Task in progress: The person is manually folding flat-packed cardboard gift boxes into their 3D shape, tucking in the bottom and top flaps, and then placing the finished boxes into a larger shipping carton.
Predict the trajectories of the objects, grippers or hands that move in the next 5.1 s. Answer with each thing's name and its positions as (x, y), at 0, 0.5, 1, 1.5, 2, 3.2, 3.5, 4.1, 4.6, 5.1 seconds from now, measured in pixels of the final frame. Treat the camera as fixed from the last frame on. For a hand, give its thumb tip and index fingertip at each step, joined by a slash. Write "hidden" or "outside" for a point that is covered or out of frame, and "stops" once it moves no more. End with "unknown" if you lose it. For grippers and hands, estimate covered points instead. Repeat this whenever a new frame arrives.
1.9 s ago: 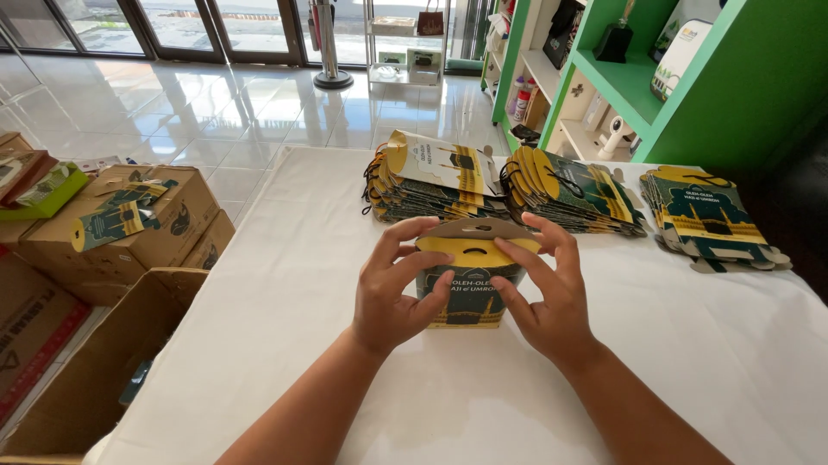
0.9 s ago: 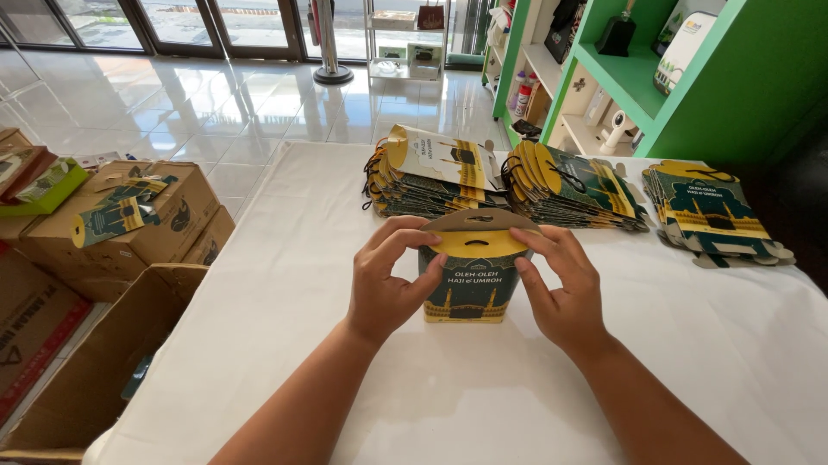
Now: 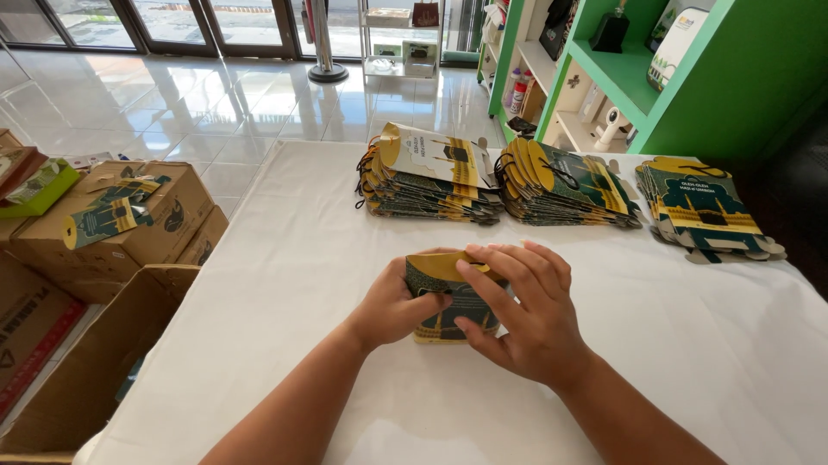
green and yellow gift box: (453, 296) (458, 282) (469, 266) (476, 276) (473, 282) (466, 273) (468, 278) (456, 257) (468, 260) (468, 255)
left hand: (444, 296)/(472, 266) (450, 271)/(448, 253) (454, 277)/(454, 244) (454, 266)/(461, 257) (438, 254)/(460, 266) (469, 293)/(470, 258) (473, 298)/(475, 265) (447, 263)/(401, 202) (462, 271)/(442, 236) (454, 267)/(429, 235)
right hand: (456, 317)/(462, 267) (465, 306)/(490, 244) (524, 264)/(494, 234) (504, 264)/(490, 248) (521, 256)/(478, 258) (483, 273)/(480, 270) (488, 274)/(482, 271) (487, 288)/(554, 197) (472, 278)/(482, 255) (493, 260)/(480, 251)

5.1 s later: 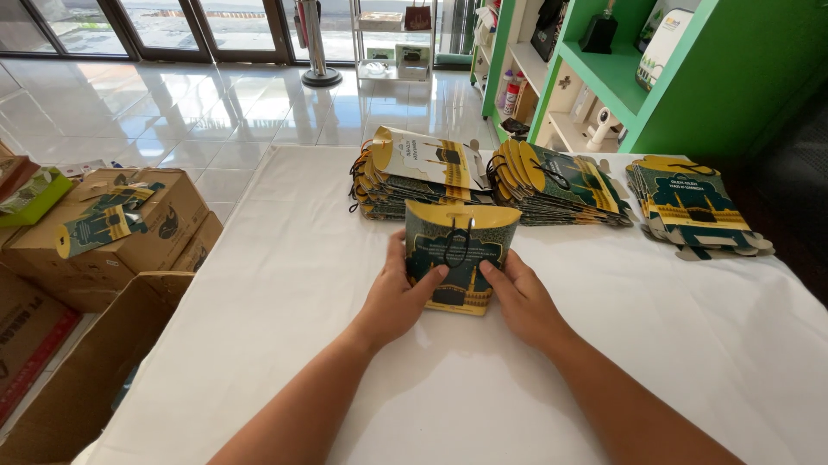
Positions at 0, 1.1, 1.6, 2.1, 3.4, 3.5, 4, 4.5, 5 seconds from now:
green and yellow gift box: (459, 257) (481, 243) (190, 212) (57, 305) hidden hidden hidden hidden hidden
green and yellow gift box: (687, 200) (687, 200) hidden hidden (691, 189) (691, 191) (763, 83) (442, 238) (432, 244)
left hand: (445, 270)/(421, 238) (458, 293)/(450, 249) (187, 262)/(162, 245) (31, 305)/outside (471, 289)/(464, 274) (469, 291)/(462, 276) (469, 282)/(464, 274) (401, 236)/(410, 249) (394, 230)/(399, 234)
right hand: (484, 261)/(472, 252) (498, 246)/(516, 236) (479, 261)/(470, 255) (517, 250)/(503, 249) (658, 208)/(703, 201) (669, 205)/(698, 193) (807, 121)/(786, 134) (478, 266)/(479, 254) (487, 255)/(466, 232)

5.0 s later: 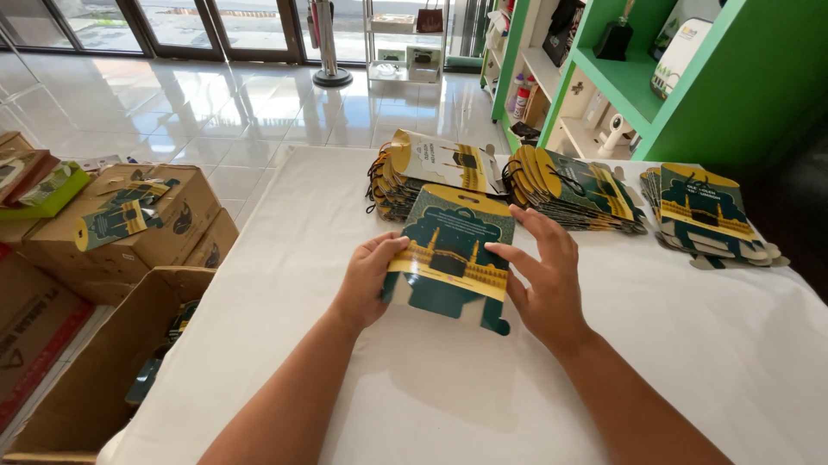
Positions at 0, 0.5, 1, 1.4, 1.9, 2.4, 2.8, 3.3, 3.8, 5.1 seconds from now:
green and yellow gift box: (453, 256) (479, 253) (484, 261) (486, 271) (472, 268) (485, 270) (488, 276) (488, 275) (477, 273) (488, 268)
left hand: (414, 239)/(418, 244) (446, 256)/(449, 242) (458, 267)/(457, 240) (491, 318)/(456, 224) (489, 292)/(457, 228) (488, 308)/(426, 208) (468, 277)/(467, 259) (452, 269)/(463, 257) (447, 255)/(456, 236) (491, 300)/(484, 267)
right hand: (505, 266)/(486, 243) (523, 254)/(505, 250) (507, 272)/(500, 248) (466, 316)/(469, 253) (466, 321)/(492, 239) (507, 274)/(517, 231) (500, 283)/(512, 253) (538, 271)/(523, 255) (510, 301)/(539, 269) (502, 290)/(493, 269)

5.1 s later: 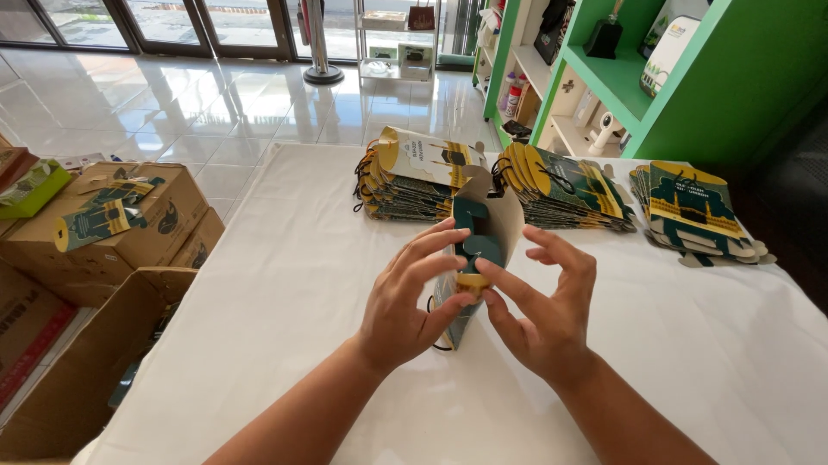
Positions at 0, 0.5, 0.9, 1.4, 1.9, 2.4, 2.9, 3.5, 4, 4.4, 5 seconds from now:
green and yellow gift box: (472, 265) (479, 267) (478, 268) (471, 268) (480, 252) (481, 275) (483, 274) (477, 271) (478, 272) (472, 264) (472, 244)
left hand: (475, 297)/(467, 264) (465, 289)/(470, 286) (461, 284)/(468, 282) (436, 268)/(412, 206) (463, 275)/(442, 227) (491, 319)/(493, 281) (494, 323)/(499, 281) (482, 303)/(479, 277) (485, 308)/(484, 292) (493, 314)/(452, 278) (441, 275)/(434, 239)
right hand: (487, 287)/(478, 266) (489, 290)/(474, 286) (487, 289)/(490, 284) (466, 324)/(507, 277) (537, 253)/(530, 228) (504, 292)/(492, 265) (498, 302)/(502, 272) (500, 294)/(508, 272) (506, 294)/(495, 287) (503, 306)/(490, 277) (520, 257)/(550, 221)

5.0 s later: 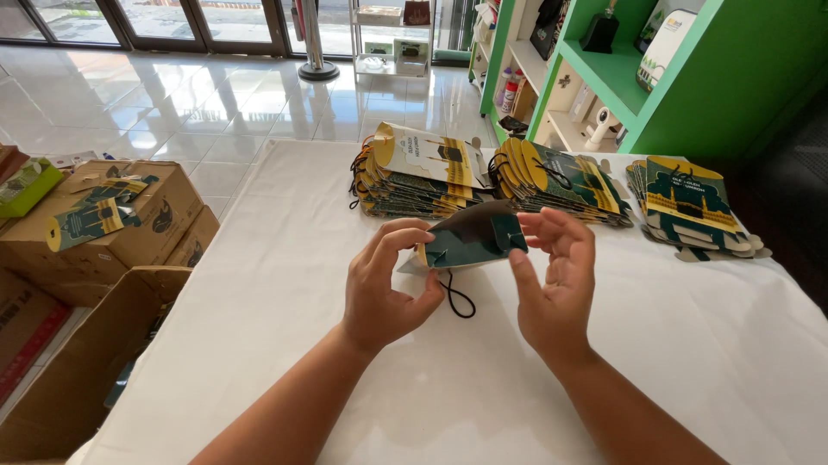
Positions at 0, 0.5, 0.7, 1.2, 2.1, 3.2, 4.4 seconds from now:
green and yellow gift box: (468, 240) (473, 255) (471, 252) (473, 261) (475, 262) (474, 262) (451, 256)
left hand: (437, 272)/(430, 236) (450, 286)/(452, 263) (451, 289)/(455, 267) (457, 292)/(462, 274) (466, 296)/(469, 269) (466, 290)/(464, 273) (460, 274)/(460, 265)
right hand: (517, 254)/(547, 217) (501, 266)/(488, 268) (479, 272)/(481, 266) (466, 281)/(474, 268) (475, 270)/(487, 271) (481, 281)/(491, 281) (471, 283)/(474, 243)

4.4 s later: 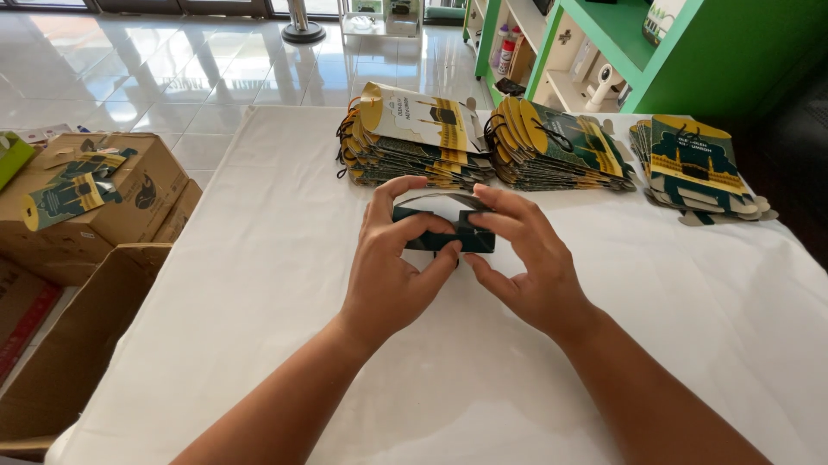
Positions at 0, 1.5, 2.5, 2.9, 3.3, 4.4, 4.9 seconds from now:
green and yellow gift box: (444, 227) (459, 208) (447, 219) (449, 222) (460, 234) (470, 245) (471, 246)
left hand: (453, 245)/(453, 237) (462, 270)/(427, 201) (453, 273)/(444, 227) (454, 276)/(448, 231) (463, 287)/(455, 254) (469, 301)/(468, 272) (474, 302)/(471, 275)
right hand: (465, 255)/(468, 212) (460, 266)/(487, 206) (476, 244)/(474, 196) (477, 248)/(476, 199) (485, 259)/(473, 208) (507, 229)/(516, 217) (490, 238)/(513, 189)

